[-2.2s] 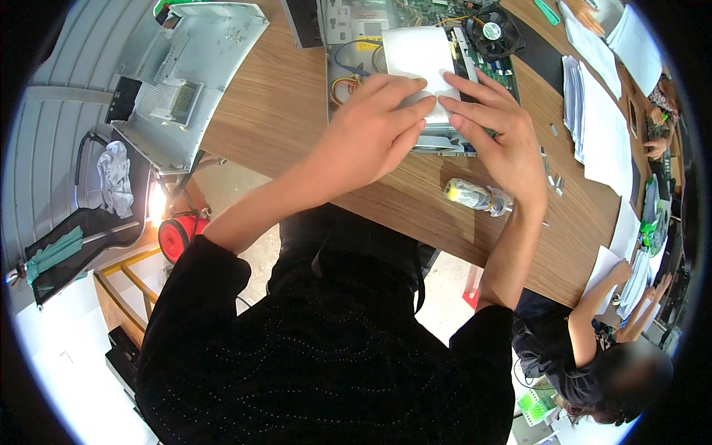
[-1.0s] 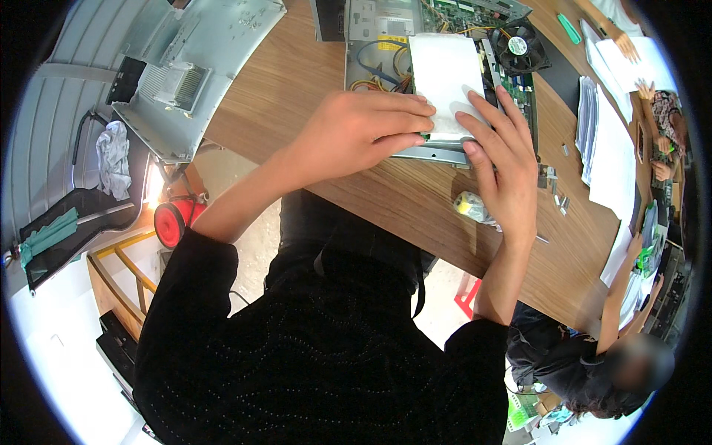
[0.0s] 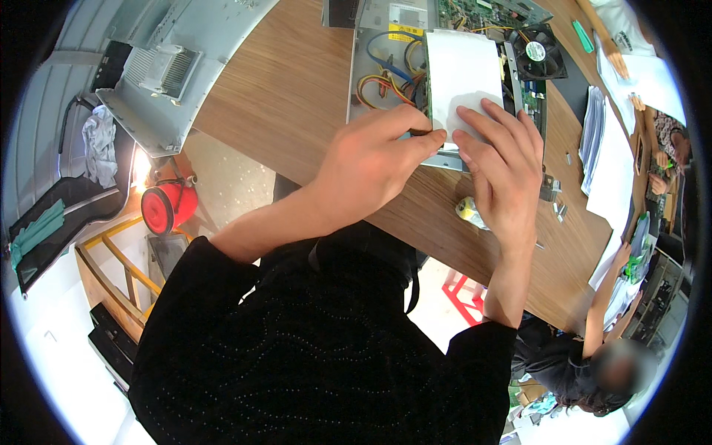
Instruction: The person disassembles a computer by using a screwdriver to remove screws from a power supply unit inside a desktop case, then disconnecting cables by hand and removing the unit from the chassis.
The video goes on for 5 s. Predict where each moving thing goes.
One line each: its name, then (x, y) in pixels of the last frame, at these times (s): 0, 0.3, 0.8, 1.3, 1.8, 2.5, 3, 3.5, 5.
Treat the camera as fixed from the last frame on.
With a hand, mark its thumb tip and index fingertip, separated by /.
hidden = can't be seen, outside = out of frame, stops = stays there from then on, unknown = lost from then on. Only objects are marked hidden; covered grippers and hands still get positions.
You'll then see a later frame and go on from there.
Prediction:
power supply unit with white sheet: (468, 87) (471, 84) (473, 81) (473, 82) (467, 92) (455, 87) (530, 108) (543, 69) (532, 82)
left hand: (428, 154)/(436, 136) (429, 149)/(439, 134) (432, 147)/(435, 119) (426, 152)/(446, 145) (419, 157)/(426, 146) (451, 61)/(441, 14) (455, 75)/(441, 17) (428, 46)/(428, 22) (442, 86)/(421, 66)
right hand: (467, 154)/(459, 137) (475, 151)/(463, 135) (481, 153)/(465, 126) (471, 167)/(461, 138) (453, 170)/(446, 145) (496, 108)/(493, 86) (579, 145)/(564, 108) (594, 75)/(574, 58) (584, 81)/(553, 71)

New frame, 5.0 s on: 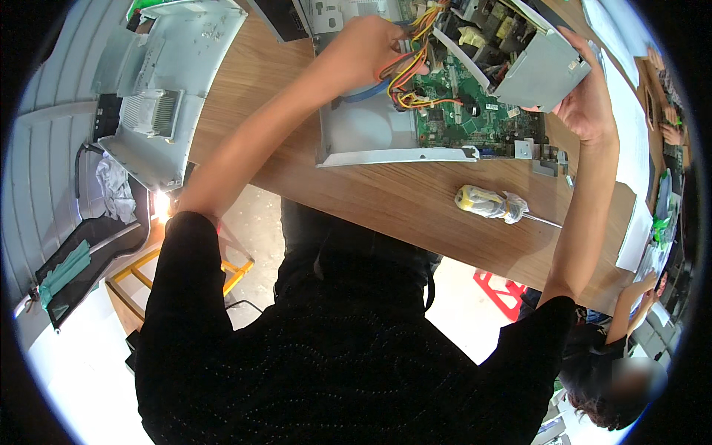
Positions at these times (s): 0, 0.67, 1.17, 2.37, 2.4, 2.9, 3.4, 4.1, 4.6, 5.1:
power supply unit with white sheet: (514, 47) (512, 65) (504, 70) (504, 79) (505, 81) (500, 119) (481, 91) (476, 91) (473, 90) (471, 87)
left hand: (419, 72)/(394, 57) (432, 77)/(403, 52) (429, 72)/(405, 47) (402, 54)/(397, 27) (404, 56)/(399, 28) (396, 58)/(403, 37) (415, 11)/(405, 6) (404, 16)/(405, 7) stops
right hand: (569, 33)/(535, 30) (573, 61)/(550, 50) (560, 61)/(539, 51) (556, 78)/(533, 75) (557, 81)/(535, 78) (553, 110)/(519, 90) (543, 98)/(502, 67) (534, 103)/(494, 69) (529, 109)/(495, 69) (526, 106)/(494, 68)

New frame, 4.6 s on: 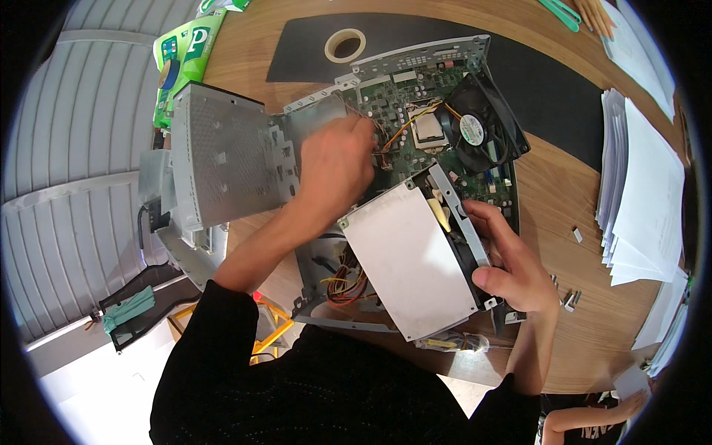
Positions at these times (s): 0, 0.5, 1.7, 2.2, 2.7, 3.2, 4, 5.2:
power supply unit with white sheet: (416, 254) (416, 253) (403, 259) (470, 225) (500, 218) (475, 226) (316, 270) (292, 239)
left hand: (369, 143)/(366, 135) (368, 144)/(366, 133) (330, 156)/(326, 144) (233, 174)/(220, 135) (285, 250)/(274, 226) (299, 265)/(293, 244) (285, 237)/(320, 218) (281, 227)/(324, 233)
right hand: (471, 277)/(463, 202) (469, 273)/(462, 201) (459, 276)/(457, 206) (534, 257)/(522, 184) (567, 223)/(537, 212) (553, 235)/(510, 222) (317, 343)/(364, 274) (304, 307)/(306, 260)

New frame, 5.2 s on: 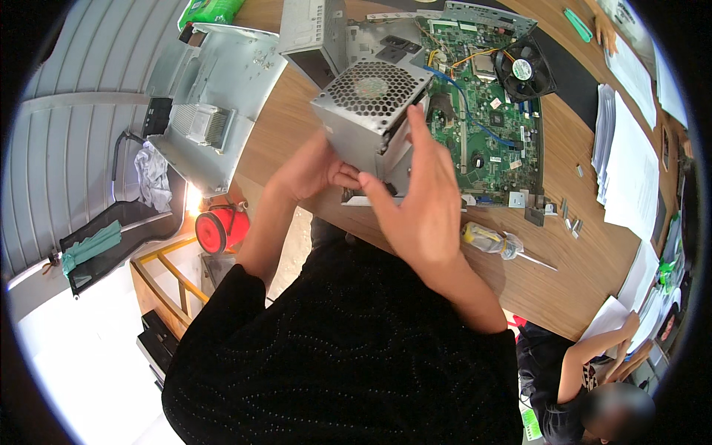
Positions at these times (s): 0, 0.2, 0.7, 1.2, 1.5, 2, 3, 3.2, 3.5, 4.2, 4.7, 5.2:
power supply unit with white sheet: (373, 109) (370, 111) (363, 115) (362, 115) (372, 115) (368, 122) (368, 132) stops
screwdriver with plastic-wrapped yellow handle: (503, 245) (503, 245) (503, 245) (503, 245) (491, 234) (586, 334) (512, 269) (511, 264) (506, 282) (525, 262) (510, 253) (498, 263)
left hand: (336, 114)/(370, 134) (326, 122)/(338, 129) (360, 153)/(320, 93) (351, 142)/(321, 85) (352, 131)/(327, 77) (347, 139)/(321, 103) (380, 199)/(369, 188) (382, 201)/(370, 185) (453, 262)/(471, 242) (452, 251)/(464, 226) (444, 251)/(456, 227) (433, 246)/(444, 218)
right hand: (376, 178)/(414, 109) (384, 172)/(411, 110) (398, 165)/(390, 116) (484, 254)/(492, 237) (485, 244)/(488, 217) (593, 358)/(631, 330) (542, 334)/(575, 286) (528, 330)/(577, 278) (487, 348)/(554, 304) (540, 336)/(574, 294) (534, 309)/(552, 297) (543, 343)/(593, 266)

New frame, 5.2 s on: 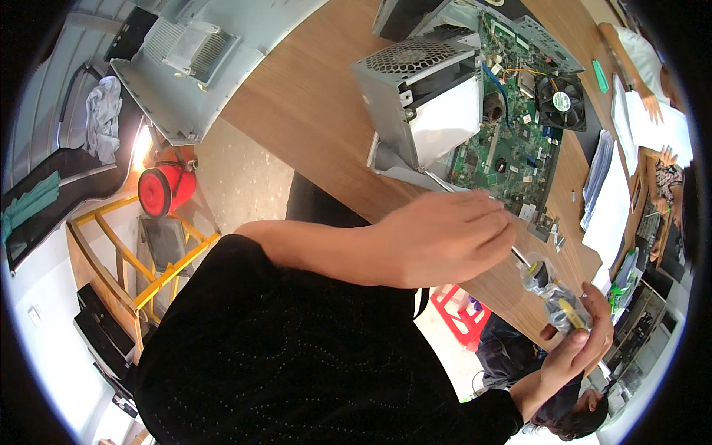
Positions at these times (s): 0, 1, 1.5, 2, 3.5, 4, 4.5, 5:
screwdriver with plastic-wrapped yellow handle: (534, 273) (536, 280) (547, 271) (551, 269) (550, 280) (547, 262) (566, 268) (569, 258)
left hand: (485, 250)/(511, 225) (417, 99)/(393, 51) (416, 100)/(394, 53) (424, 102)/(396, 55) (418, 126)/(373, 60) (401, 176)/(416, 159) (410, 168)/(414, 163) (414, 168)/(418, 162)
right hand: (580, 343)/(599, 284) (540, 351)/(581, 309) (565, 332)/(605, 301) (571, 329)/(608, 294) (566, 339)/(615, 330) (570, 311)/(606, 280) (576, 324)/(600, 315) (578, 315)/(599, 306)

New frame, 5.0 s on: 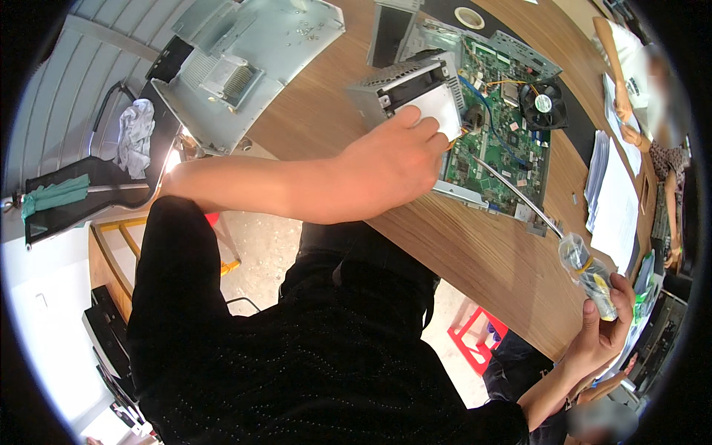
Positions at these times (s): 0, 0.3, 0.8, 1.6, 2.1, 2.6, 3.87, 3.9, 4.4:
power supply unit with white sheet: (412, 102) (412, 102) (412, 102) (412, 102) (412, 102) (412, 110) (411, 113) (412, 112) (388, 144)
screwdriver with plastic-wrapped yellow handle: (570, 247) (568, 244) (563, 240) (530, 206) (524, 209) (529, 210) (550, 177) (543, 183) (556, 170)
left hand: (406, 172)/(409, 166) (408, 177)/(409, 169) (408, 174)/(414, 162) (298, 34)/(301, 32) (366, 85)/(369, 58) (387, 129)/(390, 85) (395, 137)/(401, 89) (396, 136)/(402, 88) (469, 136)/(462, 128)
right hand: (588, 305)/(610, 290) (587, 297)/(608, 283) (584, 294)/(607, 278) (559, 261)/(584, 246) (556, 265)/(580, 251) (559, 262)/(580, 247) (604, 266)/(615, 226) (598, 276)/(620, 229) (625, 267)/(639, 210)

